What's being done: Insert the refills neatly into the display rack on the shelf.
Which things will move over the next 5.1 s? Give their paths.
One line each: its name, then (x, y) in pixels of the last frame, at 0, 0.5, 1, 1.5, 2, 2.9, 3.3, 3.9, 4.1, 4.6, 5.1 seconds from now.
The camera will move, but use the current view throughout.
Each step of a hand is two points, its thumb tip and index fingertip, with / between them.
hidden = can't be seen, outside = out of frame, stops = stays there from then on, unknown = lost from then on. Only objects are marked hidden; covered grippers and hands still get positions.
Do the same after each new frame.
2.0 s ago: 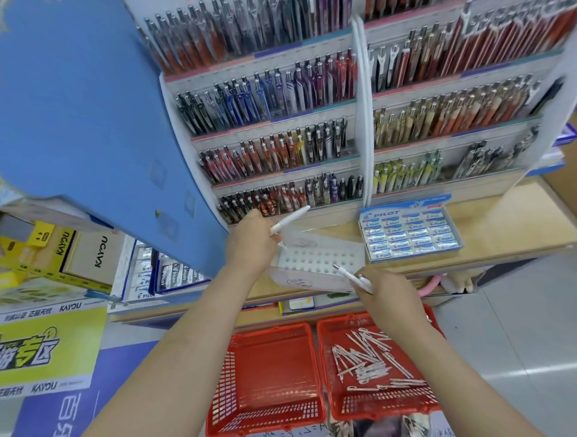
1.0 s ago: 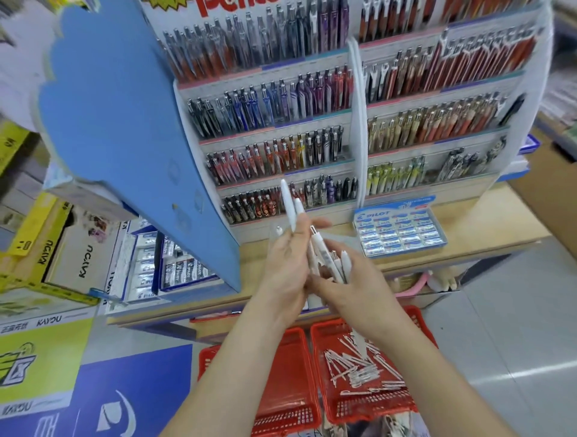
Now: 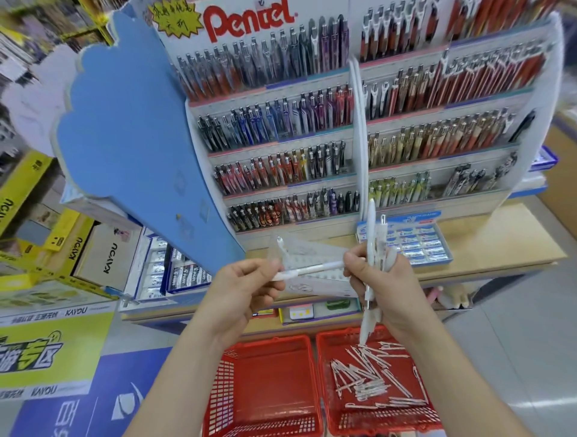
bunch of white pens: (374, 266) (385, 270) (376, 271) (373, 274) (377, 276) (375, 296) (376, 304) (376, 302) (372, 302) (357, 304) (347, 317)
white pen: (308, 269) (277, 251) (279, 252) (284, 250) (281, 242) hidden hidden hidden hidden hidden hidden
white pen: hidden hidden hidden hidden hidden (288, 238) (290, 246) (290, 248) (288, 250) hidden hidden
left hand: (279, 263)/(282, 270) (262, 239)/(266, 241) (267, 238)/(269, 247) (279, 245)/(281, 249) (310, 255)/(312, 260) (270, 225)/(273, 223) (285, 226)/(286, 228) (287, 230)/(287, 228) (289, 232)/(287, 230) (338, 250)/(342, 251) (287, 247)/(287, 238)
right hand: (345, 257)/(349, 261) (364, 265)/(369, 278) (360, 272)/(365, 284) (359, 274)/(359, 279) (362, 257)/(351, 270) (362, 275)/(360, 264) (366, 275)/(356, 263) (361, 280)/(355, 262) (355, 280)/(351, 263) (331, 284)/(322, 284) (316, 279)/(317, 292)

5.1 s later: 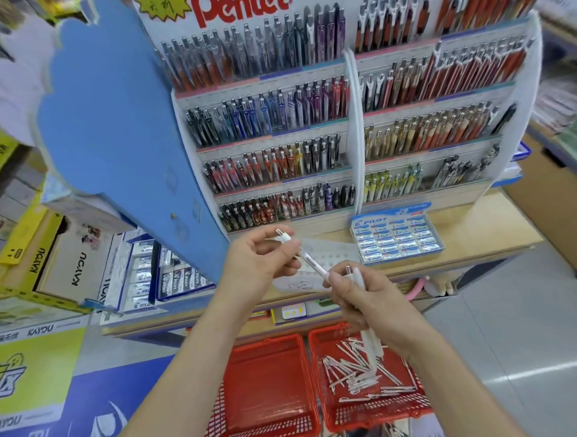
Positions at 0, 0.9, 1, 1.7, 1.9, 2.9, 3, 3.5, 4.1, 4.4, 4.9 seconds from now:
bunch of white pens: (364, 311) (386, 303) (385, 301) (377, 289) (377, 282) hidden hidden hidden hidden hidden hidden
white pen: (305, 256) (287, 246) (288, 245) (288, 238) hidden hidden hidden hidden hidden hidden hidden
white pen: hidden hidden hidden hidden (346, 258) (293, 242) (294, 243) (298, 245) hidden hidden hidden
white pen: hidden hidden hidden hidden hidden (396, 285) (392, 282) (386, 272) (365, 268) (371, 254) (342, 257)
left hand: (296, 243)/(294, 234) (286, 232)/(285, 230) (288, 235)/(287, 234) (291, 236)/(286, 231) (333, 238)/(339, 250) (288, 225)/(287, 226) (290, 225)/(288, 228) (299, 228)/(294, 232) (339, 247)/(344, 238) (353, 273)/(363, 267) (336, 251)/(338, 249)
right hand: (330, 275)/(329, 288) (371, 265)/(358, 263) (371, 267)/(357, 263) (359, 257)/(341, 252) (342, 268)/(333, 266) (377, 259)/(365, 250) (379, 266)/(365, 260) (380, 269)/(366, 267) (368, 267)/(373, 269) (372, 256)/(361, 245) (332, 271)/(327, 267)

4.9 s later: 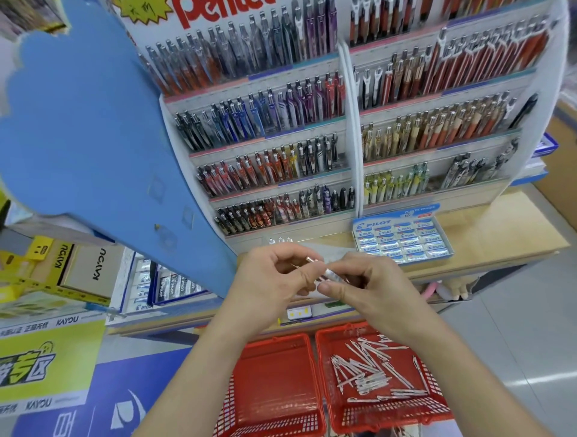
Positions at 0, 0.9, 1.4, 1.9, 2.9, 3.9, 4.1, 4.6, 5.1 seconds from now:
translucent perforated pen holder: (320, 253) (308, 270) (305, 272) (311, 270) stops
white pen: (326, 272) (266, 270) (266, 265) (269, 257) hidden hidden hidden hidden hidden
bunch of white pens: hidden hidden hidden hidden hidden hidden hidden (390, 372) (415, 352)
white pen: hidden hidden hidden hidden hidden hidden hidden (360, 372) (400, 368)
left hand: (321, 265)/(323, 263) (257, 254)/(255, 255) (263, 252)/(263, 258) (265, 249)/(268, 248) (307, 314)/(321, 309) (347, 371)/(350, 356) (343, 370)/(344, 357) (353, 372)/(350, 372) (406, 375)/(410, 386)
right hand: (315, 287)/(310, 283) (343, 281)/(347, 276) (337, 292)/(348, 278) (349, 294)/(352, 257) (439, 329)/(430, 325) (383, 381)/(372, 369) (377, 382)/(367, 368) (392, 380)/(396, 383) (403, 357)/(394, 367)

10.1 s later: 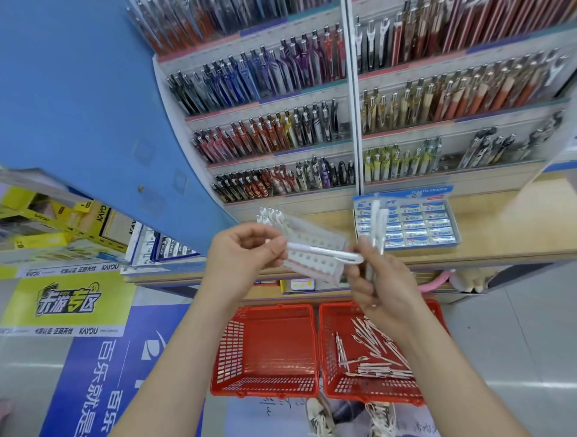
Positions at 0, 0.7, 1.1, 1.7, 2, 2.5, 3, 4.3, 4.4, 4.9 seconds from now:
translucent perforated pen holder: (311, 248) (311, 248) (311, 248) (302, 242) (302, 242) (301, 238) (301, 238) (301, 249) stops
bunch of white pens: (376, 236) (328, 235) (376, 235) (351, 245) (351, 245) (331, 246) hidden hidden hidden hidden
white pen: (317, 251) (299, 261) (256, 237) (267, 228) (267, 228) hidden hidden hidden hidden hidden
white pen: hidden hidden hidden hidden hidden hidden (299, 251) (274, 224) (275, 224) (275, 219)
left hand: (284, 241)/(282, 238) (290, 243)/(292, 240) (240, 222)/(247, 223) (265, 221)/(260, 217) (265, 224)/(261, 221) (283, 221)/(289, 221) (293, 248)/(292, 240) (270, 218)/(270, 216) (271, 219)/(271, 218) (276, 210)/(273, 203)
right hand: (359, 238)/(345, 253) (303, 266)/(309, 267) (358, 251)/(357, 257) (333, 263)/(342, 263) (333, 263)/(340, 265) (330, 255)/(318, 266) (323, 262)/(323, 266) (325, 264)/(337, 278) (325, 261)/(335, 276) (349, 242)/(335, 261)

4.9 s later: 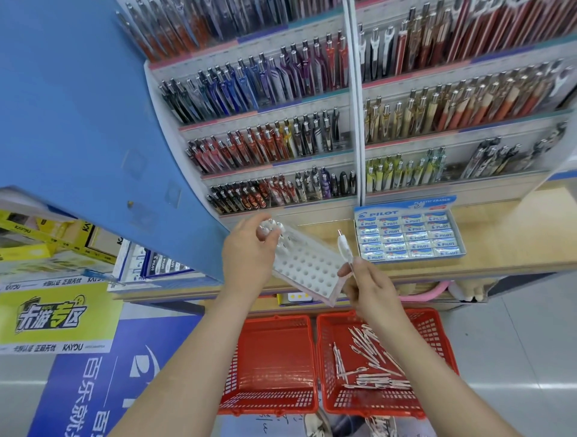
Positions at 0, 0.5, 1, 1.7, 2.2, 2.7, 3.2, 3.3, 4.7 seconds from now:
translucent perforated pen holder: (307, 262) (305, 265) (299, 261) (299, 261) (296, 255) (295, 264) hidden hidden hidden
white pen: (346, 251) (314, 261) (254, 243) (259, 246) (256, 237) hidden hidden hidden hidden
left hand: (276, 224)/(273, 216) (294, 244)/(296, 238) (248, 236)/(247, 235) (248, 244)/(253, 242) (254, 237)/(253, 232) (281, 312)/(289, 305) (348, 375)/(353, 372) (352, 370)/(357, 364) (386, 338)/(391, 346)
right hand: (353, 256)/(339, 277) (326, 257)/(318, 278) (331, 267)/(345, 245) (330, 268)/(336, 253) (329, 259)/(337, 245) (402, 349)/(398, 343) (413, 394)/(409, 386) (404, 381)/(402, 373) (394, 366)/(387, 372)

